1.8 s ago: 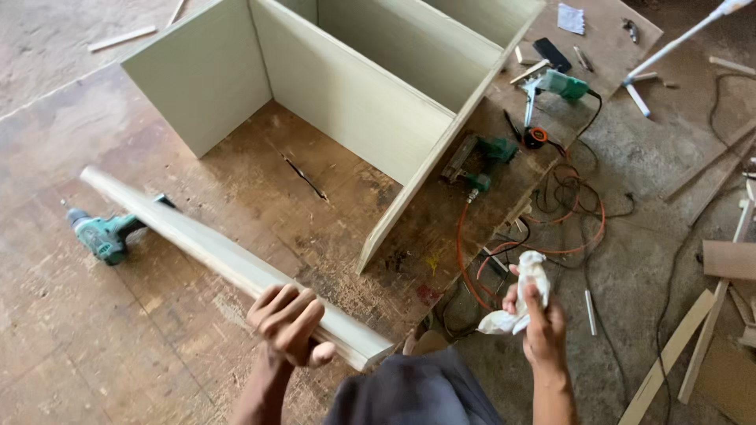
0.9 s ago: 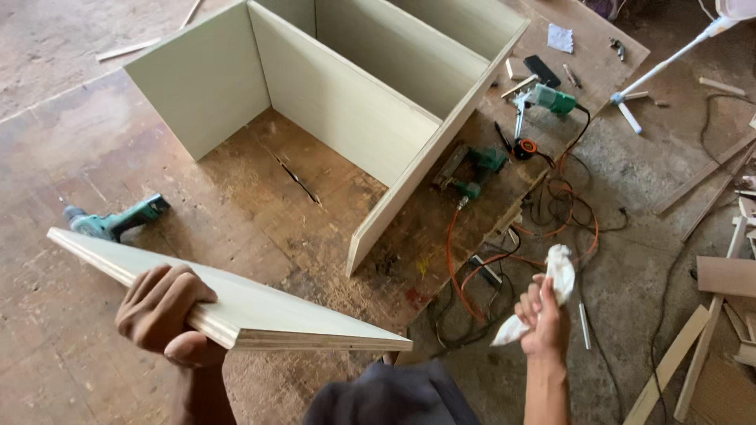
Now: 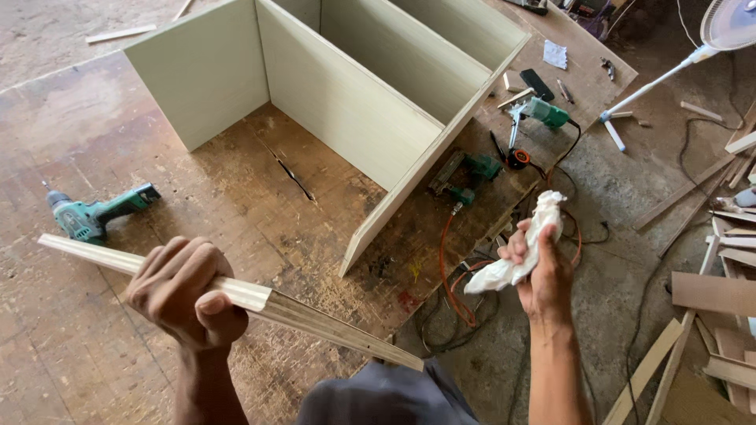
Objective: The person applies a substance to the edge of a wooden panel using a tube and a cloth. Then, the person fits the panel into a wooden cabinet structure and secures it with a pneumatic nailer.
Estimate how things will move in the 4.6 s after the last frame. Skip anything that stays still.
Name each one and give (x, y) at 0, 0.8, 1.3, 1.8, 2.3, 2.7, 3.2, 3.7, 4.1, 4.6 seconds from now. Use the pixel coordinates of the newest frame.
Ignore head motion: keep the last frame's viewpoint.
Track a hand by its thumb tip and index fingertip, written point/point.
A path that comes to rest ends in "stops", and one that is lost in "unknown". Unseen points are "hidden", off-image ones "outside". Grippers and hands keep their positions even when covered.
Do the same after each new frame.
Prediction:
white cloth-wrapped glue tube: (529, 250) (492, 229) (460, 240) (366, 252) (354, 236) (338, 240) (350, 234) (346, 224) (338, 219) (331, 236)
left hand: (208, 306)/(216, 299) (202, 264)/(222, 268) (224, 252)/(221, 256) (243, 221)/(229, 239) (242, 217)/(228, 235) (226, 209)/(223, 226) (218, 201)/(222, 218) (222, 201)/(220, 219) (222, 201)/(224, 220) (196, 198)/(203, 220)
right hand: (551, 227)/(521, 226) (487, 230)/(471, 223) (471, 232)/(440, 238) (354, 264)/(360, 252) (343, 254)/(357, 237) (327, 258)/(342, 239) (342, 252)/(351, 236) (338, 241)/(351, 225) (333, 237)/(345, 225) (330, 255)/(337, 242)

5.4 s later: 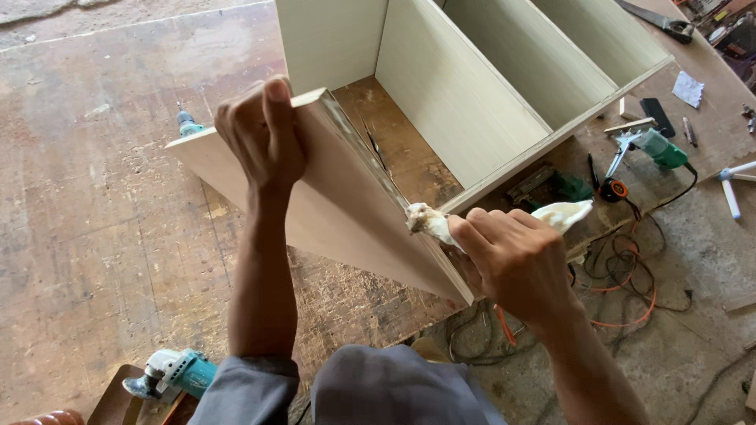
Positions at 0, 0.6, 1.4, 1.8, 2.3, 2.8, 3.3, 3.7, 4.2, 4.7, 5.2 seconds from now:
plywood panel: (328, 203) (313, 192) (303, 190) (297, 188) (296, 191) (297, 191) (296, 183) (292, 170) (292, 166) (290, 170) (289, 173)
white cloth-wrapped glue tube: (444, 228) (447, 249) (432, 239) (447, 253) (452, 216) (452, 235) (472, 236) (443, 273) (450, 285) (475, 290) (485, 251)
left hand: (266, 88)/(285, 131) (185, 63)/(244, 88) (162, 54)/(203, 107) (145, 59)/(179, 76) (143, 55)/(179, 104) (146, 62)/(202, 99) (141, 57)/(175, 86) (139, 51)/(167, 83) (135, 49)/(162, 79) (137, 54)/(166, 60) (148, 52)/(167, 78)
right hand: (459, 232)/(453, 230) (457, 251)/(464, 254) (431, 245)/(440, 237) (441, 265)/(454, 249) (452, 208)/(428, 188) (455, 208)/(439, 238) (473, 235)/(439, 218) (438, 283)/(442, 272) (447, 291)/(460, 289) (473, 305)/(469, 290) (485, 255)/(477, 271)

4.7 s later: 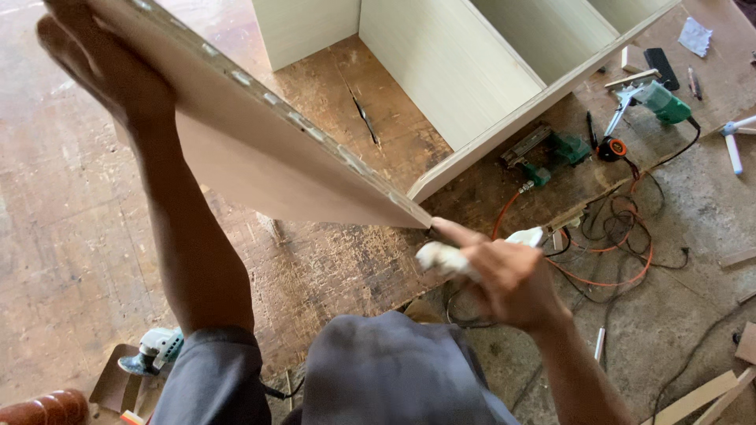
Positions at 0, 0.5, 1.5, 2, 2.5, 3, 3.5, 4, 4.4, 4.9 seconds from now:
plywood panel: (257, 139) (254, 143) (257, 140) (259, 137) (258, 137) (257, 137) (269, 142) (281, 145) (297, 163) (366, 245)
white cloth-wrapped glue tube: (456, 260) (467, 218) (449, 228) (452, 231) (461, 231) (455, 237) (434, 230) (448, 240) (456, 261) (556, 270)
left hand: (53, 8)/(98, 16) (61, 4)/(99, 38) (62, 7)/(99, 25) outside unknown
right hand: (453, 275)/(451, 260) (465, 222)/(459, 239) (446, 237)/(457, 239) (444, 238)/(446, 248) (458, 236)/(449, 249) (454, 241)/(441, 249) (432, 227)/(424, 245) (450, 231)/(431, 247) (465, 254)/(444, 268) (576, 247)/(541, 258)

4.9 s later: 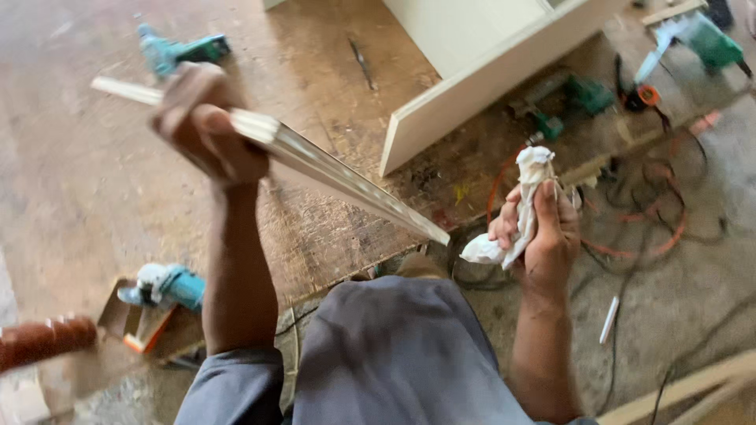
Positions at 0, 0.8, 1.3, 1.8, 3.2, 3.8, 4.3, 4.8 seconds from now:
plywood panel: (298, 165) (363, 220) (343, 208) (353, 213) (208, 300) (385, 245) (397, 233) (392, 233)
white cloth-wrapped glue tube: (526, 210) (564, 249) (546, 244) (567, 247) (565, 242) (525, 267) (511, 278) (475, 278)
left hand: (205, 114)/(233, 126) (483, 298)/(447, 268) (419, 228)/(400, 241) (349, 185)/(294, 165) (92, 365)/(78, 351) (353, 250)/(374, 246) (357, 239)/(372, 240) (364, 247)/(373, 239)
right hand: (549, 183)/(512, 197) (570, 226)/(549, 245) (548, 221)/(532, 239) (573, 225)/(553, 242) (577, 219)/(553, 235) (529, 250)/(512, 262) (511, 257)/(507, 278) (482, 255)/(461, 261)

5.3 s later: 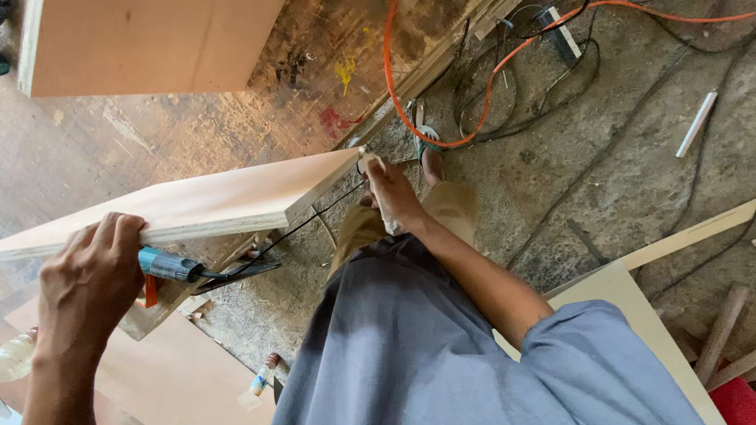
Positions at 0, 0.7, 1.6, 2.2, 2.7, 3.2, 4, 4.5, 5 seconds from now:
plywood panel: (189, 205) (187, 205) (185, 204) (182, 203) (180, 203) (184, 204) (175, 204) stops
white cloth-wrapped glue tube: (372, 175) (374, 181) (370, 183) (354, 196) (362, 197) (357, 201) (349, 215) (330, 223) (335, 230)
right hand: (373, 161)/(367, 181) (375, 177)/(362, 164) (372, 194)/(362, 176) (357, 202)/(351, 174) (365, 189)/(354, 195) (359, 191)/(345, 188) (356, 203)/(336, 217) (330, 224)/(320, 227) (344, 232)/(327, 217)

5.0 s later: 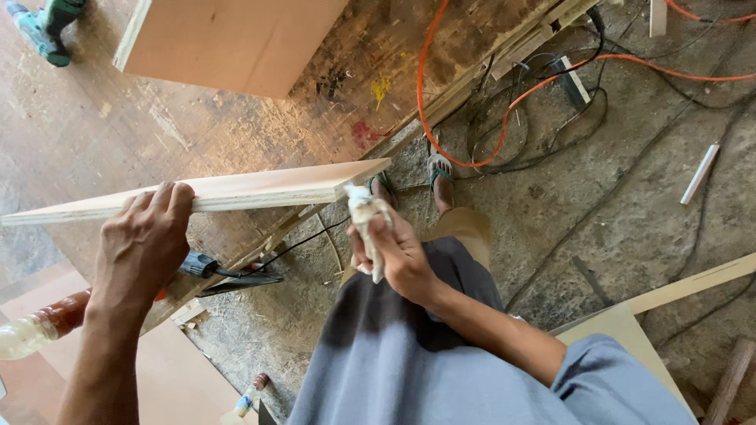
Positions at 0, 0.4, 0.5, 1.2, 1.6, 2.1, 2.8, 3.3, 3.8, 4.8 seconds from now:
white cloth-wrapped glue tube: (367, 222) (380, 199) (388, 191) (372, 207) (367, 209) (365, 201) (361, 207) (417, 180) (382, 189) (384, 201)
right hand: (376, 223)/(360, 210) (375, 207)/(380, 210) (385, 202)/(391, 202) (376, 216)/(368, 227) (371, 217)/(370, 226) (373, 213)/(374, 209) (359, 209)/(350, 206) (419, 175)/(400, 181) (382, 192)/(381, 210) (384, 204)/(375, 189)

